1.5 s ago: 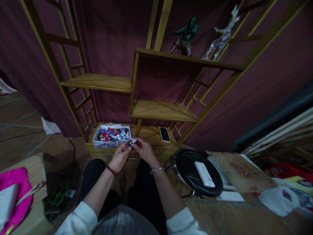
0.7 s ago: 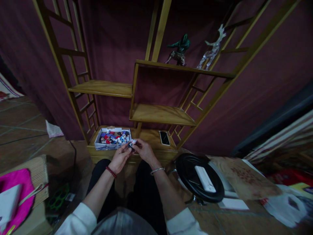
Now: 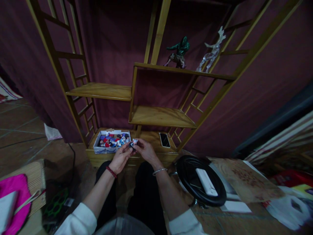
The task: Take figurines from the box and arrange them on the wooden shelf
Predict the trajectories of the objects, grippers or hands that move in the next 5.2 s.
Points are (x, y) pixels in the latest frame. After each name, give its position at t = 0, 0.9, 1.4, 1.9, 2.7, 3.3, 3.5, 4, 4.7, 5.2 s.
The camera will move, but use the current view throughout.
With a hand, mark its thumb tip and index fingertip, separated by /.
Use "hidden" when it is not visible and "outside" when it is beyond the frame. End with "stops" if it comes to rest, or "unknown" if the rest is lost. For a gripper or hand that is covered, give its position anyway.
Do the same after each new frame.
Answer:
small white and dark blue figurine: (134, 143) (135, 139) (137, 137) (140, 134) (143, 132) (144, 129) (144, 128) (145, 123) (146, 118) (146, 117)
left hand: (134, 149)/(134, 142) (136, 144)/(136, 138) (137, 141)/(137, 136) (139, 139)/(139, 133) (143, 135)/(143, 130) (143, 132)/(142, 129) (142, 131)/(141, 128) (141, 127)/(142, 124) (141, 126)/(144, 118) (142, 125)/(145, 117)
right hand: (134, 146)/(132, 141) (135, 142)/(135, 139) (138, 139)/(137, 135) (140, 140)/(139, 134) (142, 137)/(141, 131) (143, 134)/(143, 128) (143, 133)/(143, 127) (145, 128)/(145, 123) (145, 122)/(145, 118) (144, 121)/(145, 116)

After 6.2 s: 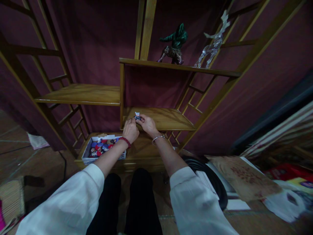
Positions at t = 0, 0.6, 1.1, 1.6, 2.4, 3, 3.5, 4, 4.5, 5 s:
small white and dark blue figurine: (137, 116) (137, 114) (137, 112) (136, 111) stops
left hand: (134, 126)/(137, 119) (134, 123)/(137, 117) (134, 121)/(135, 114) (133, 120)/(135, 113) (135, 119)/(135, 112) (136, 117)/(135, 112) stops
right hand: (137, 121)/(137, 117) (136, 118)/(137, 114) (136, 116)/(137, 113) (135, 114)/(136, 111) (136, 113)/(136, 110) stops

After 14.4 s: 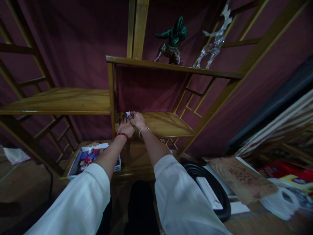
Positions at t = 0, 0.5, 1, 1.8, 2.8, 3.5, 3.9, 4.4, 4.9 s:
left hand: (131, 125)/(128, 119) (130, 125)/(129, 119) (130, 125)/(128, 119) (130, 125)/(128, 120) (130, 125)/(128, 119) (130, 125)/(128, 119) (128, 126)/(128, 120) (128, 126)/(129, 123) (129, 128)/(130, 126)
right hand: (130, 117)/(130, 114) (133, 118)/(131, 116) (130, 116)/(130, 115) (130, 117)/(130, 115) (129, 117)/(130, 115) (135, 118)/(133, 116) (136, 119)/(134, 116) (136, 120)/(134, 118) (135, 123)/(132, 122)

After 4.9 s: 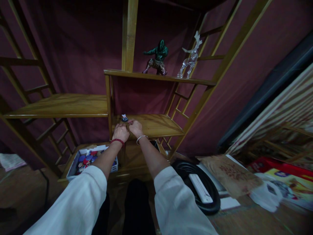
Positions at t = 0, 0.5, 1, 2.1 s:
left hand: (125, 129)/(126, 128) (127, 134)/(128, 131) (125, 142)/(128, 134) (113, 166)/(116, 157)
right hand: (131, 125)/(128, 124) (129, 128)/(126, 127) (128, 132)/(125, 133) (116, 158)/(110, 155)

